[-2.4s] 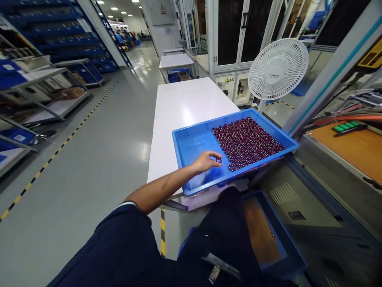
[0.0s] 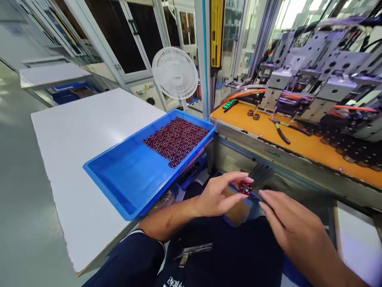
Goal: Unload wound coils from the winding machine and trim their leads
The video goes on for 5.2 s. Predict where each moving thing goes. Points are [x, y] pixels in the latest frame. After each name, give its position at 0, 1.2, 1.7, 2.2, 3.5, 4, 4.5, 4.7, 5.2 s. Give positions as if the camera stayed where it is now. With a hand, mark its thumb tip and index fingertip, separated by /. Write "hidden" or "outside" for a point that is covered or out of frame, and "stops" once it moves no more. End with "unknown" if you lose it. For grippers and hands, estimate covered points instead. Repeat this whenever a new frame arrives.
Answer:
red wound coil: [245, 188] [252, 201] [256, 207] [256, 212] [259, 224] [256, 223] [254, 222] [251, 220] [253, 224]
left hand: [246, 200]/[249, 176] [252, 215]/[250, 181] [252, 216]/[260, 202] [254, 224]/[257, 207] [257, 238]/[262, 217] [254, 237]/[261, 214] [253, 252]/[259, 220] [251, 249]/[259, 220] [255, 245]/[263, 224]
right hand: [269, 209]/[256, 198] [265, 212]/[264, 213] [271, 218]/[270, 223] [273, 213]/[275, 224] [266, 226]/[268, 236] [265, 228]/[267, 239] [262, 240]/[264, 246] [267, 233]/[268, 223] [266, 233]/[263, 231]

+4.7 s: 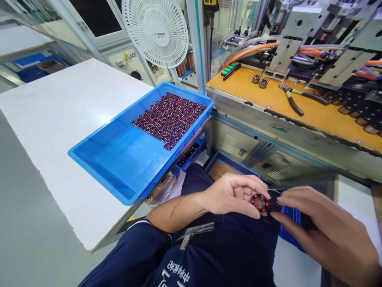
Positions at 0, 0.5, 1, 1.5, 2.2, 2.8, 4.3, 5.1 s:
red wound coil: [260, 204] [261, 208] [267, 204] [269, 206] [276, 193] [275, 199] [275, 190] [287, 193]
left hand: [261, 239]/[268, 204] [265, 233]/[274, 208] [267, 229]/[274, 195] [252, 229]/[252, 207] [271, 204]/[277, 190] [273, 204]/[275, 196] [277, 208]/[274, 183] [258, 170]/[258, 165]
right hand: [275, 215]/[277, 205] [278, 219]/[274, 216] [279, 207]/[275, 213] [283, 209]/[282, 213] [289, 199]/[286, 203] [288, 206]/[286, 208] [286, 196]/[287, 204] [282, 193]/[294, 187]

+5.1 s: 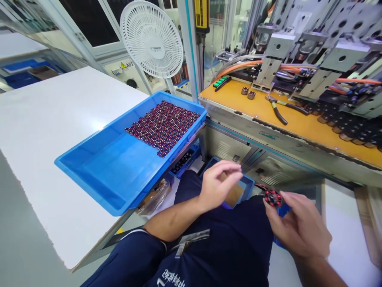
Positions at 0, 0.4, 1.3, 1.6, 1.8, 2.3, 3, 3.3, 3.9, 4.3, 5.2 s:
red wound coil: [273, 198] [263, 197] [252, 188] [248, 184] [244, 183] [244, 187] [244, 187] [239, 181] [230, 178] [230, 175] [236, 179]
green and black cutting pliers: [281, 107] [281, 107] [281, 107] [281, 107] [281, 107] [281, 107] [281, 107] [281, 107] [278, 108] [284, 187] [252, 212]
left hand: [246, 176]/[246, 171] [277, 217]/[269, 192] [255, 196]/[261, 184] [252, 193]/[256, 182] [249, 194]/[250, 181] [250, 196]/[251, 190] [248, 198]/[249, 192] [245, 193]/[245, 187] [235, 186]/[235, 182] [234, 181]/[234, 178] [240, 188]/[238, 184]
right hand: [269, 197]/[278, 192] [264, 201]/[271, 197] [268, 205]/[276, 220] [263, 202]/[263, 214] [266, 205]/[266, 208] [271, 201]/[269, 196] [266, 176]/[265, 184] [271, 106]/[281, 96] [268, 114]/[284, 114] [279, 201]/[277, 174] [252, 232]/[251, 202]

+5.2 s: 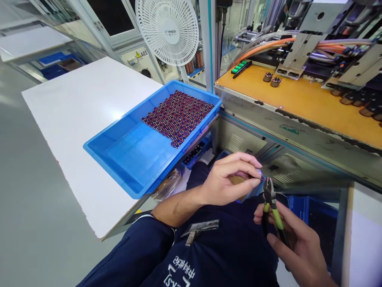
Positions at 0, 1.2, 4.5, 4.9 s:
red wound coil: [257, 175] [259, 177] [153, 143] [161, 141]
green and black cutting pliers: [272, 211] [286, 216] hidden hidden
left hand: [262, 185]/[260, 181] [261, 193]/[253, 183] [163, 140]/[163, 141] [168, 140]/[168, 139]
right hand: [269, 231]/[273, 201] [283, 237]/[279, 209] unknown

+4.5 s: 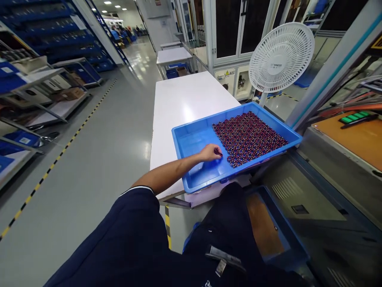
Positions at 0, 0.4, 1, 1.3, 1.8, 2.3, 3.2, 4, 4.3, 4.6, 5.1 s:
copper wound coil: outside outside outside outside outside [373, 173] [347, 277] outside outside outside outside
left hand: [227, 154]/[226, 153] [228, 154]/[227, 153] [235, 152]/[235, 147] [289, 149]/[298, 141] outside outside outside outside outside outside outside

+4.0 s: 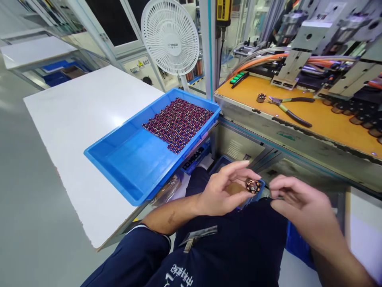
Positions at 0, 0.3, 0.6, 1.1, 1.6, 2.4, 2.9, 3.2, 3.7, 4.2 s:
copper wound coil: [252, 186] [254, 189] [260, 196] [260, 194] [259, 199] [259, 207] [261, 205] [260, 207] [260, 207] [258, 203]
left hand: [255, 197]/[250, 162] [256, 202]/[249, 164] [259, 208]/[261, 174] [262, 216]/[269, 190] [260, 212]/[263, 194] [259, 221]/[266, 200] [262, 219]/[269, 200] [260, 221]/[265, 201] [262, 227]/[269, 199] [261, 223]/[266, 202]
right hand: [264, 200]/[271, 194] [265, 195]/[268, 206] [268, 197]/[271, 200] [278, 198]/[277, 203] [278, 192]/[279, 208] [264, 189]/[271, 198] [269, 202]/[271, 211] [270, 207]/[273, 219] [269, 210]/[269, 217] [279, 213]/[276, 204]

